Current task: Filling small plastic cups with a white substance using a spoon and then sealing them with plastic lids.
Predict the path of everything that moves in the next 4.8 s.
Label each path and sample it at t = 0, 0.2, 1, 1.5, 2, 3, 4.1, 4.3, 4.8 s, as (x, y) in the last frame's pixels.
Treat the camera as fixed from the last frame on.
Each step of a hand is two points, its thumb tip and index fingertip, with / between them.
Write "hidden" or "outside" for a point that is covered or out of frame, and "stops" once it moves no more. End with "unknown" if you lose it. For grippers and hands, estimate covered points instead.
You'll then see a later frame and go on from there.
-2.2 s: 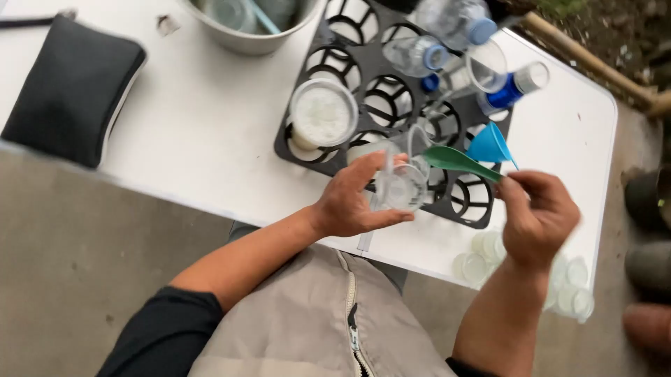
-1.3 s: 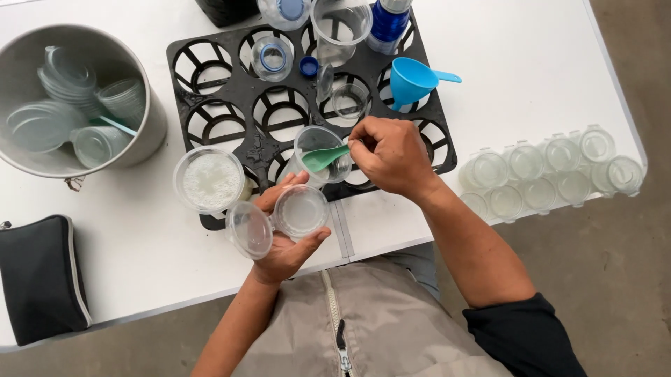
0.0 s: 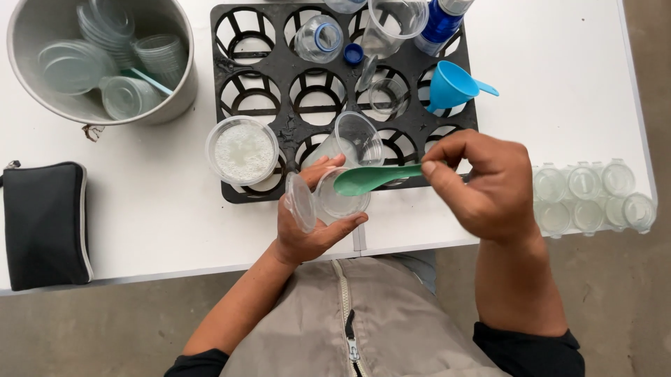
green plastic spoon: (377, 177) (371, 184) (355, 201) (355, 201) (366, 214) (360, 204) (360, 222) (357, 211) (356, 221)
small clear plastic cup with hinged lid: (341, 195) (341, 195) (341, 197) (346, 204) (350, 213) stops
left hand: (369, 217)/(334, 173) (369, 217)/(334, 174) (365, 221)/(334, 173) (368, 228)/(340, 182) (369, 237)/(344, 192) stops
right hand: (430, 161)/(428, 163) (419, 182)/(415, 187) (390, 218)/(395, 217) (398, 215)/(397, 219) (404, 234)/(411, 236) (396, 226)/(399, 228) (398, 243)/(401, 247) (392, 229)/(400, 234) (392, 242)/(397, 243)

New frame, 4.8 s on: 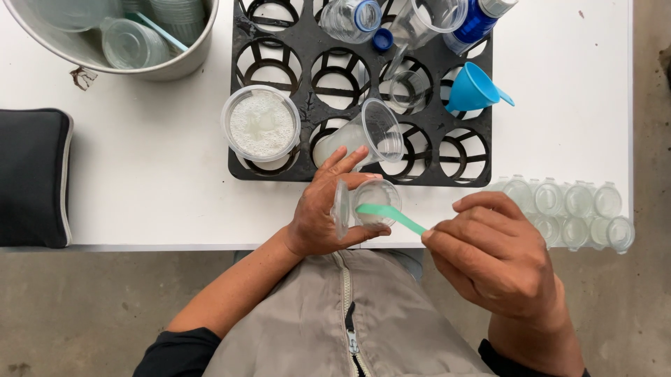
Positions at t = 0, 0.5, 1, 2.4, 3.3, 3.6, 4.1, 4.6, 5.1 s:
green plastic spoon: (392, 214) (394, 201) (394, 203) (418, 206) (382, 143) (372, 135) stops
small clear plastic cup with hinged lid: (373, 205) (374, 206) (374, 206) (372, 207) (370, 210) (370, 215) (393, 234) (387, 234) (372, 226)
left hand: (391, 231)/(374, 180) (391, 232)/(374, 180) (391, 232)/(374, 181) (390, 232)/(373, 181) (388, 239)/(371, 184) (387, 246)/(368, 192) (393, 257)/(396, 207) (387, 257)/(393, 210) (362, 247)/(368, 203)
right hand: (425, 239)/(430, 241) (424, 227)/(434, 235) (426, 227)/(435, 235) (461, 230)/(472, 230) (408, 139)/(404, 137) (415, 143)/(417, 137) (403, 241)/(380, 201) (403, 227)/(404, 213) (388, 223)/(386, 215)

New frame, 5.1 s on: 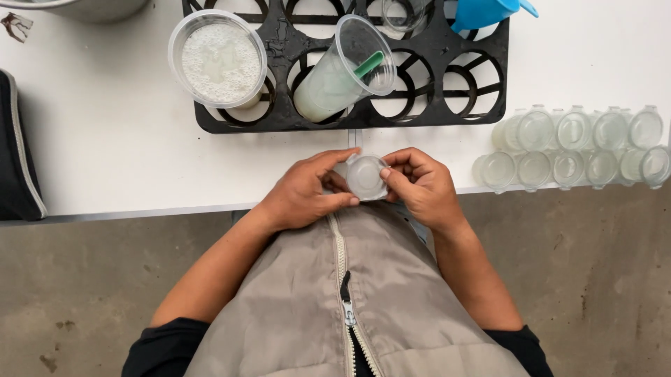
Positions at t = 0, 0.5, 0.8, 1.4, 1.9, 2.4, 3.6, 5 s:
small clear plastic cup with hinged lid: (366, 177) (359, 166) (359, 165) (358, 163) (357, 165) (358, 164) (358, 168) (354, 170)
left hand: (354, 200)/(359, 151) (343, 164)/(348, 155) (344, 165)/(348, 157) (344, 165)/(345, 157) (347, 158)/(347, 160) (342, 175)/(346, 158) (333, 175)/(348, 161) (334, 174)/(349, 158)
right hand: (384, 172)/(381, 164) (371, 176)/(375, 154) (376, 160)/(373, 157) (367, 150)/(367, 157) (365, 153)/(366, 158) (372, 171)/(367, 154) (346, 175)/(368, 156) (360, 156)/(362, 157)

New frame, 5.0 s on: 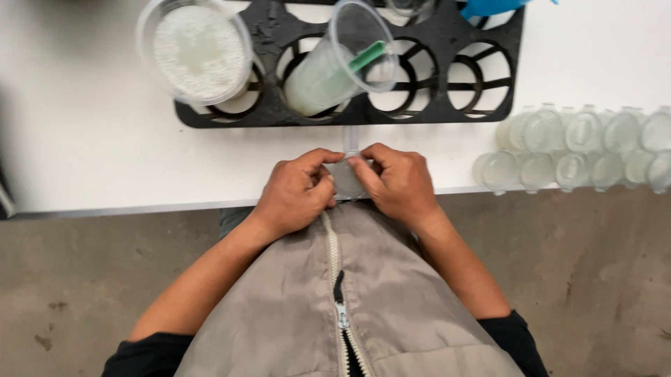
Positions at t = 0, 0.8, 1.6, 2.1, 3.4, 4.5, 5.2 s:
small clear plastic cup with hinged lid: (348, 177) (457, 183) (638, 184) (631, 176) stops
small clear plastic cup with hinged lid: (407, 5) (407, 5) (407, 5) (407, 5) outside (402, 54) (295, 160)
left hand: (327, 179)/(344, 160) (355, 192)/(370, 161) (354, 190)/(365, 166) (352, 189)/(363, 165) (328, 203)/(337, 175) (335, 203)/(323, 138) (315, 193)/(279, 135)
right hand: (356, 159)/(358, 159) (482, 188)/(480, 167) (633, 203)/(629, 203) (635, 187)/(615, 192) (426, 5)/(424, 4) (410, 104)/(429, 125) (369, 145)/(370, 134)

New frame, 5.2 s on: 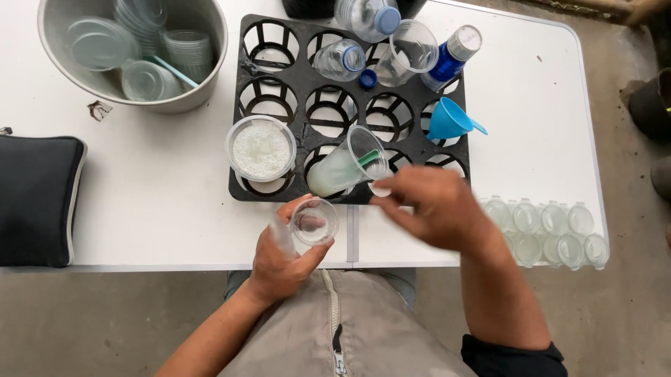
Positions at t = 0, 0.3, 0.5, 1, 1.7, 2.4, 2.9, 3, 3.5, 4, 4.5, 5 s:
green plastic spoon: (363, 161) (363, 160) (364, 160) (362, 164) (363, 163) (391, 147) (393, 146) (392, 149) (375, 183) (370, 191) (375, 195) (400, 160)
small clear plastic cup with hinged lid: (312, 222) (303, 220) (301, 220) (301, 217) (303, 216) (326, 197) (327, 196) (327, 196) (331, 197) (330, 197) (331, 196) (326, 198)
left hand: (331, 241)/(308, 199) (323, 240)/(299, 199) (321, 239)/(298, 198) (318, 238)/(296, 198) (321, 237)/(299, 196) (343, 217)/(321, 176) (344, 217)/(324, 175) (344, 217)/(325, 175) (345, 216)/(327, 173) (343, 214)/(326, 171) (346, 214)/(329, 175) (339, 218)/(319, 176)
right hand: (376, 198)/(377, 190) (378, 154)/(376, 150) (371, 155)/(367, 149) (377, 157)/(378, 155) (395, 151)/(387, 151) (429, 138)/(421, 138) (433, 136)/(424, 135) (433, 138)/(424, 138) (414, 164)/(405, 164) (409, 184)/(403, 183) (411, 202)/(406, 199) (440, 165)/(435, 163)

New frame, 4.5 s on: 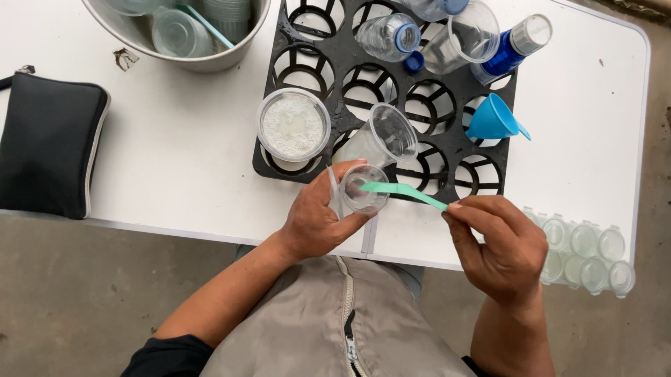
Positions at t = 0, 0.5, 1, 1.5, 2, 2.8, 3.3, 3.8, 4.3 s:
green plastic spoon: (404, 191) (435, 156) (402, 134) (393, 138) (424, 135) (405, 178) (409, 183) (409, 181) (413, 134)
small clear plastic cup with hinged lid: (363, 188) (356, 190) (341, 190) (341, 190) (355, 186) (368, 185) (367, 185) (363, 187) (343, 190)
left hand: (375, 209)/(363, 166) (366, 212)/(351, 164) (355, 211)/(340, 166) (355, 211)/(340, 166) (369, 206)/(353, 159) (377, 208)/(365, 159) (375, 209)/(362, 160) (374, 206)/(363, 160) (357, 210)/(340, 165)
right hand: (450, 208)/(447, 204) (487, 171)/(482, 169) (434, 124)/(427, 123) (430, 125)/(424, 127) (468, 128)/(463, 129) (457, 180)/(455, 178) (453, 204)/(457, 200) (459, 194)/(456, 195) (454, 129)/(451, 128)

